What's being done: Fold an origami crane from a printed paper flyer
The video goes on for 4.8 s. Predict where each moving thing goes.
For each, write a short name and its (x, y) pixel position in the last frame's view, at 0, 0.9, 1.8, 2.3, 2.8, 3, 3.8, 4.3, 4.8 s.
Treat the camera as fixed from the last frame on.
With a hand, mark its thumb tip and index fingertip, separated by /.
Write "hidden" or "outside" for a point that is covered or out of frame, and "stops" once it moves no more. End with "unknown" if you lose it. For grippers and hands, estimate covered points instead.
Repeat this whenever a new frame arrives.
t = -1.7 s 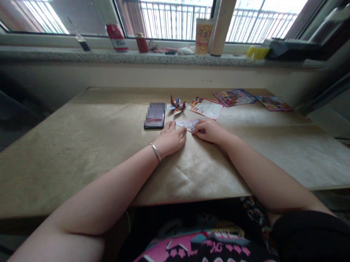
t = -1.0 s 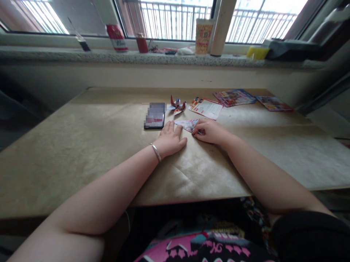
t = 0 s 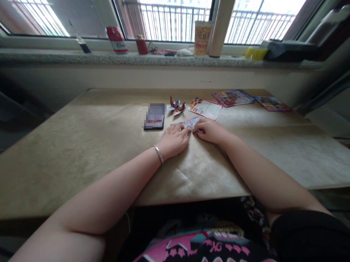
left hand: (188, 136)/(190, 130) (182, 135)/(175, 132) (187, 138)/(191, 133) (188, 140)/(191, 135) (192, 141)/(193, 135) (190, 141)/(193, 136) (187, 141)/(189, 142) (185, 137)/(190, 136) (182, 137)/(186, 138)
right hand: (198, 133)/(193, 134) (199, 132)/(194, 134) (199, 131)/(195, 132) (200, 128)/(196, 130) (199, 128)/(195, 130) (199, 127)/(195, 129) (199, 129)/(197, 129) (203, 127)/(203, 126) (207, 125)/(207, 124)

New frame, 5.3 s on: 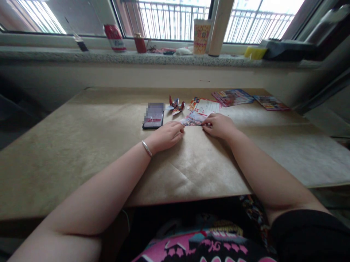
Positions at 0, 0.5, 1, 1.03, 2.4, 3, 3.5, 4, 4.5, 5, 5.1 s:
partly folded printed flyer: (194, 119) (188, 123) (188, 123) (188, 123) (192, 125) (190, 125) (188, 123) (187, 125) stops
left hand: (182, 134)/(184, 134) (186, 139)/(189, 132) (188, 141)/(188, 134) (188, 141)/(189, 134) (187, 139)/(188, 134) (186, 137)/(187, 134) (186, 137)/(188, 134) (180, 132)/(177, 136) (178, 132)/(177, 131) (180, 134)/(180, 127) (180, 133)/(180, 127)
right hand: (204, 127)/(202, 125) (195, 133)/(190, 132) (198, 132)/(192, 132) (199, 132)/(193, 132) (218, 127)/(213, 132) (199, 128)/(196, 124) (196, 130)/(190, 128) (197, 131)/(190, 129) (197, 130)/(191, 128) (196, 131)/(191, 124) (197, 131)/(191, 123)

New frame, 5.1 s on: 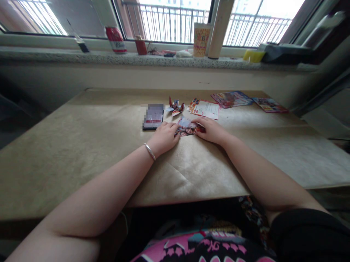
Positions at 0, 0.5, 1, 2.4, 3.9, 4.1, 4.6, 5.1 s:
partly folded printed flyer: (186, 127) (189, 125) (188, 125) (188, 129) (192, 129) stops
left hand: (180, 134)/(180, 128) (180, 135)/(182, 121) (179, 132)/(181, 115) (180, 126)/(183, 122) (183, 128)/(183, 137) (186, 134)/(185, 136) (190, 146)/(195, 139) (189, 148)/(193, 138)
right hand: (197, 132)/(191, 124) (197, 130)/(196, 119) (195, 129)/(196, 129) (193, 129)/(194, 130) (195, 124)/(198, 126) (194, 124)/(197, 125) (197, 123)/(199, 124) (199, 126)/(197, 115)

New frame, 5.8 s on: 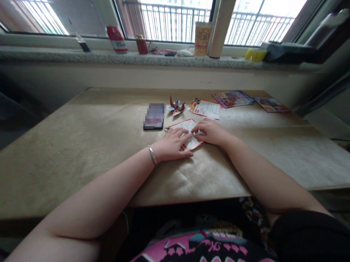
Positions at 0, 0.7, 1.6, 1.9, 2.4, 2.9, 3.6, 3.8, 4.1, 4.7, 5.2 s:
left hand: (193, 155)/(193, 136) (192, 152)/(190, 139) (187, 142)/(185, 144) (184, 139)/(183, 140) (181, 137)/(179, 138) (178, 135)/(177, 136) (179, 131)/(180, 132) (184, 136)/(185, 135) (184, 139)/(187, 136) (183, 140)/(185, 137) (190, 146)/(188, 131)
right hand: (196, 136)/(192, 134) (200, 141)/(195, 138) (203, 143)/(202, 144) (204, 142)/(203, 143) (202, 141)/(198, 140) (199, 142)/(193, 141) (198, 140)/(192, 140) (201, 138)/(195, 137) stops

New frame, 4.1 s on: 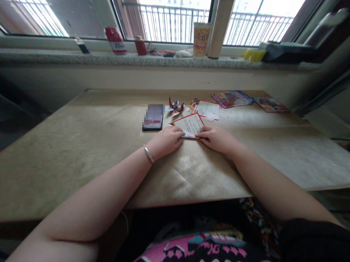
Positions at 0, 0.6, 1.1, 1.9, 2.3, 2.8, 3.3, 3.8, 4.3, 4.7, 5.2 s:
left hand: (183, 140)/(186, 136) (182, 140)/(184, 138) (188, 146)/(187, 132) (190, 146)/(191, 134) (192, 145)/(193, 133) (192, 146)/(194, 134) (193, 147)/(196, 135) stops
right hand: (200, 139)/(194, 138) (199, 138)/(194, 138) (198, 137)/(194, 137) (198, 137)/(194, 136) (202, 137)/(198, 137) (202, 137)/(199, 138) (206, 137)/(202, 139) (208, 137)/(201, 139) (213, 138)/(206, 141) (213, 137)/(204, 139) (220, 139)/(213, 142)

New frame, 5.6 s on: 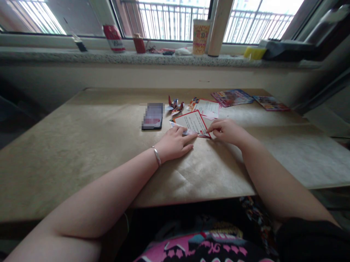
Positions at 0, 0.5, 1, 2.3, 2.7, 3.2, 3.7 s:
left hand: (193, 146)/(196, 135) (193, 147)/(197, 135) (192, 144)/(196, 136) (177, 134)/(172, 140) (176, 134)/(171, 140) (180, 135)/(178, 135) (183, 135)/(181, 137)
right hand: (214, 131)/(206, 134) (207, 137)/(198, 138) (204, 136)/(198, 139) (204, 136)/(198, 139) (205, 136)/(198, 139) (204, 136)/(200, 137) (196, 135)/(194, 136)

